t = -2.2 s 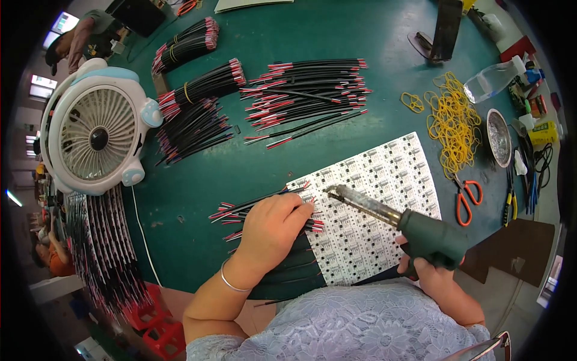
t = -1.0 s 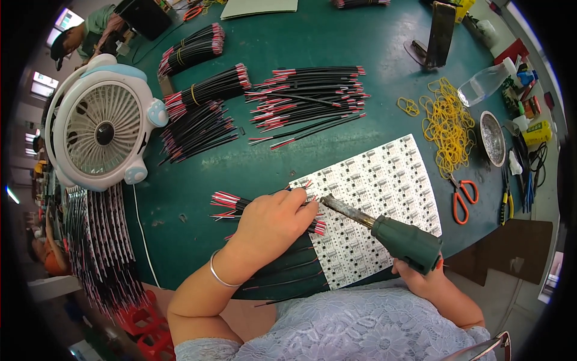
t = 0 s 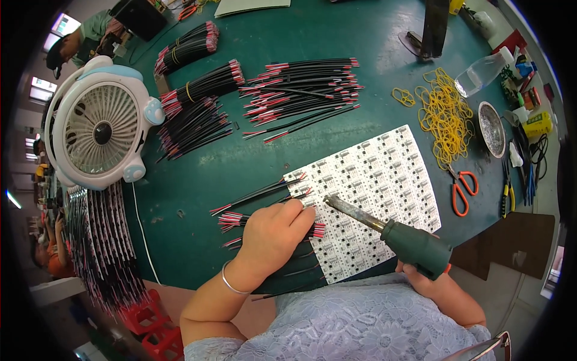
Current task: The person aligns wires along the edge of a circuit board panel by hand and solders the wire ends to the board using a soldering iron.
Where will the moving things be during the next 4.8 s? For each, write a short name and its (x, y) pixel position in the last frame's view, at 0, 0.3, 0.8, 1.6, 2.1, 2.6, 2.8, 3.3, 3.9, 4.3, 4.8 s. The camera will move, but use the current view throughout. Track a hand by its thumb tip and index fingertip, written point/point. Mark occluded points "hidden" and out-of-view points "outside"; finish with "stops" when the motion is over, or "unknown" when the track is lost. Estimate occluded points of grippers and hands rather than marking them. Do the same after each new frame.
green soldering gun: (408, 243) (401, 240) (397, 240) (396, 240) (406, 241) (398, 242) (408, 241) (400, 243) (420, 240) (407, 256) (403, 259)
bunch of black wires with red tips: (271, 226) (273, 224) (273, 224) (272, 222) (272, 222) (273, 222) (273, 222) (272, 220) (269, 225) (274, 239) (279, 239)
left hand: (302, 223)/(309, 213) (304, 221)/(311, 210) (305, 221)/(311, 210) (299, 218)/(311, 211) (298, 219)/(311, 210) (302, 219)/(312, 211) (301, 219)/(313, 211) (304, 220)/(311, 213) (299, 222)/(310, 213) (297, 238)/(308, 226) (306, 236)/(316, 224)
right hand: (398, 272)/(398, 248) (395, 272)/(394, 248) (393, 270)/(390, 250) (393, 269)/(391, 250) (398, 270)/(396, 251) (394, 271)/(391, 254) (397, 269)/(396, 252) (396, 272)/(393, 256) (411, 267)/(408, 233) (395, 278)/(396, 255) (389, 282)/(388, 265)

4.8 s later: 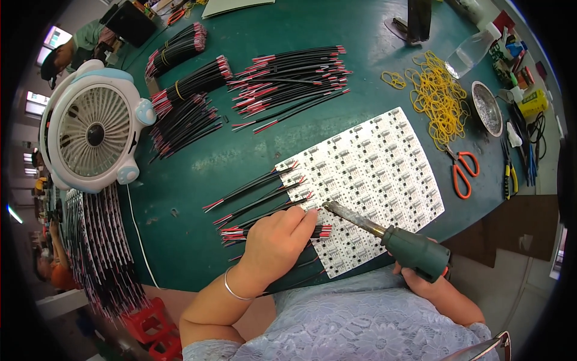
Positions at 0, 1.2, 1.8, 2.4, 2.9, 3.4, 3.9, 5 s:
green soldering gun: (407, 248) (405, 254) (408, 255) (426, 231) (445, 209) (425, 246) (405, 244) (433, 258)
bunch of black wires with red tips: (275, 233) (277, 234) (275, 231) (275, 232) (265, 249) (275, 240) (276, 233) (267, 258)
left hand: (303, 228)/(313, 215) (307, 228)/(314, 215) (307, 225)/(312, 215) (307, 227)/(313, 215) (288, 240)/(296, 224) (303, 232)/(313, 215) (307, 226)/(317, 214) (295, 252)/(310, 237)
right hand: (394, 273)/(392, 255) (399, 269)/(394, 250) (400, 271)/(398, 250) (419, 257)/(411, 226) (443, 237)/(428, 204) (414, 269)/(409, 245) (400, 264)/(396, 243) (417, 275)/(412, 254)

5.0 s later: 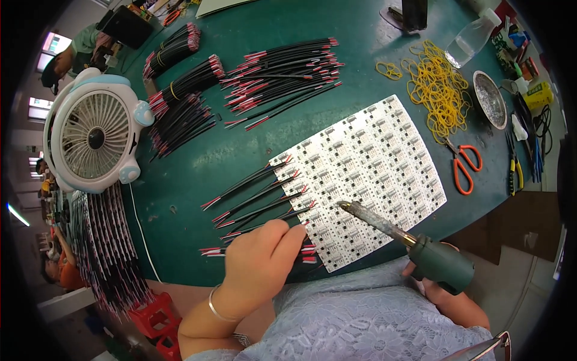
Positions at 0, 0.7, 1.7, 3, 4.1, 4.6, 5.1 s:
green soldering gun: (431, 257) (414, 260) (415, 261) (419, 264) (417, 249) (404, 248) (426, 231)
bunch of black wires with red tips: (259, 253) (278, 244) (277, 242) (276, 240) (268, 236) (267, 225) (268, 224)
left hand: (288, 247)/(301, 232) (302, 241)/(316, 223) (303, 241)/(316, 223) (301, 238)/(314, 223) (297, 231)/(311, 217) (301, 227)/(311, 212) (302, 226)/(311, 212)
right hand: (414, 274)/(409, 252) (400, 273)/(400, 253) (399, 279)/(402, 258) (402, 277)/(401, 260) (402, 269)/(398, 251) (394, 274)/(390, 253) (410, 257)/(403, 233)

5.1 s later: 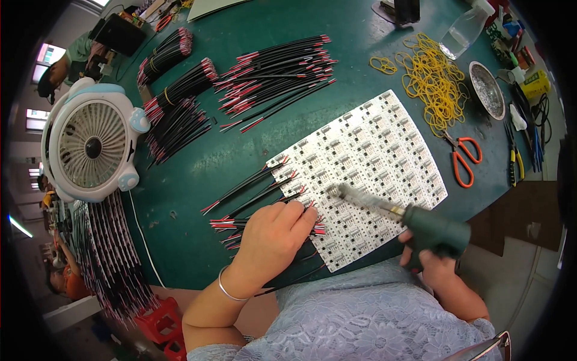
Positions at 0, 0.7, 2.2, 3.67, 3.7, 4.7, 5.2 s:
green soldering gun: (427, 227) (458, 183) (428, 264) (422, 267) (422, 267) (457, 256) (438, 261)
bunch of black wires with red tips: (268, 227) (279, 257) (291, 259) (289, 256) (289, 256) (285, 263) (297, 270)
left hand: (303, 227)/(311, 213) (311, 248)/(315, 238) (315, 251)/(327, 236) (313, 246)/(326, 236) (313, 245)/(326, 237) (311, 259)/(326, 252) (323, 264)/(334, 251)
right hand: (412, 254)/(404, 231) (462, 210)/(443, 182) (416, 268)/(410, 262) (410, 278)/(408, 267) (410, 278)/(408, 268) (442, 276)/(438, 252) (428, 282)/(428, 265)

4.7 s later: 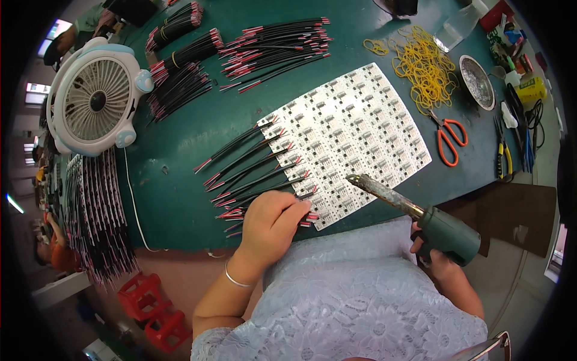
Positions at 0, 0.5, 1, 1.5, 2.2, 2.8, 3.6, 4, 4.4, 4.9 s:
green soldering gun: (440, 230) (421, 235) (409, 233) (418, 236) (408, 237) (418, 236) (419, 236) (430, 236) (409, 236) (433, 231)
bunch of black wires with red tips: (268, 217) (279, 228) (280, 227) (280, 225) (278, 225) (279, 223) (278, 222) (274, 232) (278, 225) (277, 226)
left hand: (294, 217)/(308, 206) (305, 226)/(317, 211) (313, 219)/(318, 209) (306, 220)/(319, 208) (304, 223)/(318, 209) (303, 219)/(317, 208) (307, 219)/(320, 210) (300, 227)/(315, 214) (311, 222)/(319, 210) (307, 224)/(319, 209)
right hand: (424, 250)/(421, 225) (411, 256)/(411, 238) (402, 259)/(406, 228) (405, 256)/(407, 234) (402, 260)/(401, 244) (408, 261)/(407, 242) (407, 258)/(409, 240) (423, 260)/(421, 226) (404, 261)/(404, 240) (425, 257)/(422, 219)

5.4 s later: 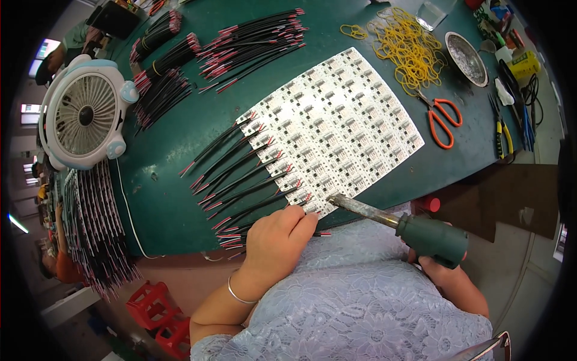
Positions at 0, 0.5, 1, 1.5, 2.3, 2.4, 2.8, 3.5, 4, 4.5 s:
green soldering gun: (423, 236) (416, 237) (409, 237) (418, 239) (408, 244) (413, 245) (416, 243) (406, 249) (420, 108) (416, 91)
bunch of black wires with red tips: (272, 238) (275, 238) (277, 238) (278, 238) (277, 238) (277, 238) (276, 238) (274, 239) (267, 238) (168, 168)
left hand: (302, 229)/(312, 220) (303, 231)/(314, 220) (304, 229)/(313, 218) (303, 230)/(313, 218) (303, 227)/(314, 218) (303, 229)/(315, 218) (301, 227)/(313, 217) (302, 227)/(313, 218) (297, 226)/(307, 215) (191, 141)/(194, 126)
right hand: (413, 258)/(411, 241) (407, 262)/(406, 245) (405, 261)/(402, 243) (407, 264)/(406, 245) (405, 265)/(406, 242) (408, 262)/(404, 249) (412, 263)/(407, 249) (402, 269)/(403, 247) (427, 127)/(403, 107) (417, 112)/(404, 95)

